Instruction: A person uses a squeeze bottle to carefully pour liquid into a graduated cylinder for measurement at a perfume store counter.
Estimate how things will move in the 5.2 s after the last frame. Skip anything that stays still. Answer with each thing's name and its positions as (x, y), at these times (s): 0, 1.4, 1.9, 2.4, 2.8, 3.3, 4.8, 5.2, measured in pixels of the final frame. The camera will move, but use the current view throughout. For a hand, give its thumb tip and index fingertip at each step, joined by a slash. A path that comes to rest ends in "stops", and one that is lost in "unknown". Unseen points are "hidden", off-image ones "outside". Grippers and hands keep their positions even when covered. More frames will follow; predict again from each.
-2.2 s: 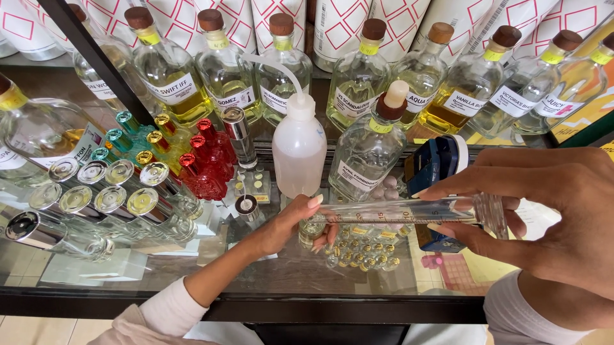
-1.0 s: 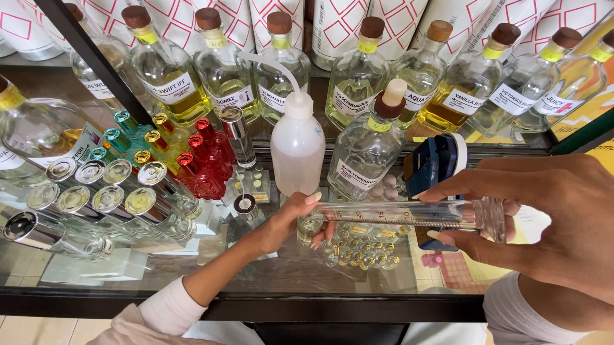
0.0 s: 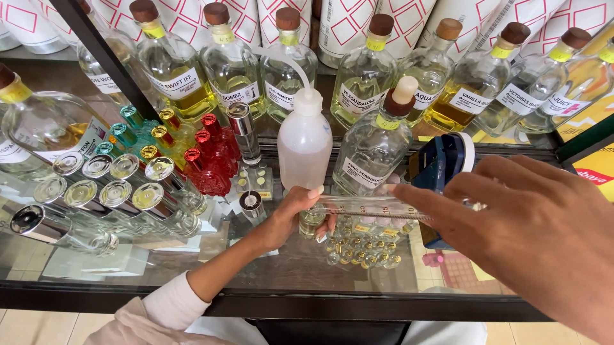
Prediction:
glass graduated cylinder: (393, 208) (388, 215) (388, 217) (386, 215) (383, 217) (384, 225) (411, 251) (407, 254)
small open clear glass perfume bottle: (312, 221) (311, 218) (311, 219) (310, 219) (310, 217) (309, 216) (283, 224) (268, 214)
left hand: (320, 192)/(331, 226) (313, 185)/(330, 227) (319, 190)/(331, 228) (316, 188)/(329, 229) (311, 182)/(329, 226) (298, 177)/(333, 218) (296, 238)/(281, 211) (281, 229)/(253, 196)
right hand: (445, 222)/(399, 185) (444, 220)/(386, 206) (430, 240)/(392, 212) (453, 229)/(387, 211) (448, 233)/(379, 211) (428, 248)/(385, 224) (395, 275)/(402, 266) (391, 278)/(400, 272)

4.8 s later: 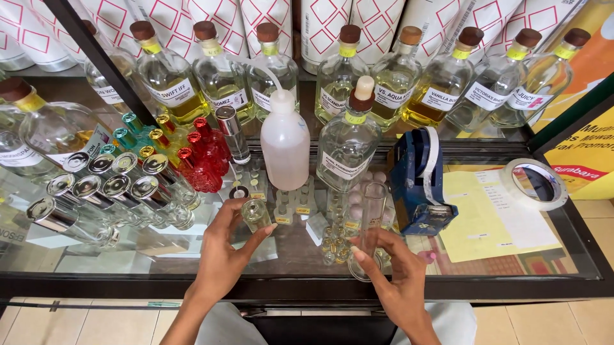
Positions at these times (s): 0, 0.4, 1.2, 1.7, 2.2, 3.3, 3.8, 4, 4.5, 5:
glass graduated cylinder: (369, 231) (367, 234) (331, 241) (272, 238) (234, 239) (229, 239) (239, 204) (267, 205) (258, 213) (227, 215)
small open clear glass perfume bottle: (257, 217) (244, 209) (238, 208) stops
white plastic squeeze bottle: (285, 144) (285, 144) (285, 144) (285, 144) (281, 150) (328, 221) (336, 226) (350, 228) (380, 227) (369, 225)
left hand: (270, 228)/(255, 205) (257, 222)/(229, 194) (310, 282)/(287, 240) (284, 263)/(288, 248) (254, 260)/(254, 255) (248, 261)/(251, 262) (247, 238)/(249, 232) (270, 238)/(249, 221) (254, 243)/(233, 231) (223, 235)/(206, 221)
right hand: (357, 253)/(363, 245) (353, 256)/(361, 251) (309, 268)/(318, 251) (308, 236)/(287, 220) (262, 173)/(301, 109) (311, 257)/(346, 191) (310, 268)/(331, 206) (321, 264)/(345, 207) (355, 259)/(388, 200) (344, 258)/(374, 197)

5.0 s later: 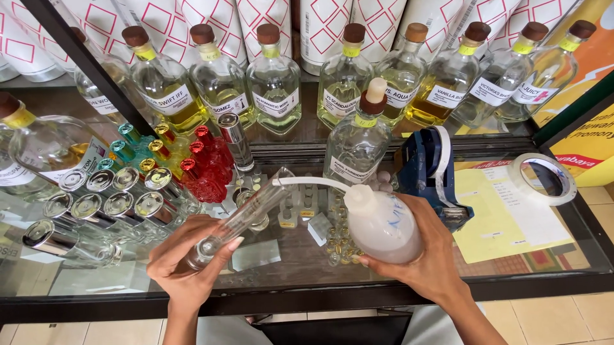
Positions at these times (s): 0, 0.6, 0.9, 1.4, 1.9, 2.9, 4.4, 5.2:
left hand: (238, 239)/(220, 225) (229, 235)/(207, 224) (228, 237)/(209, 225) (229, 238)/(208, 229) stops
right hand: (361, 262)/(392, 199) (359, 268)/(395, 194) (361, 260)/(399, 204) (359, 261)/(399, 207) stops

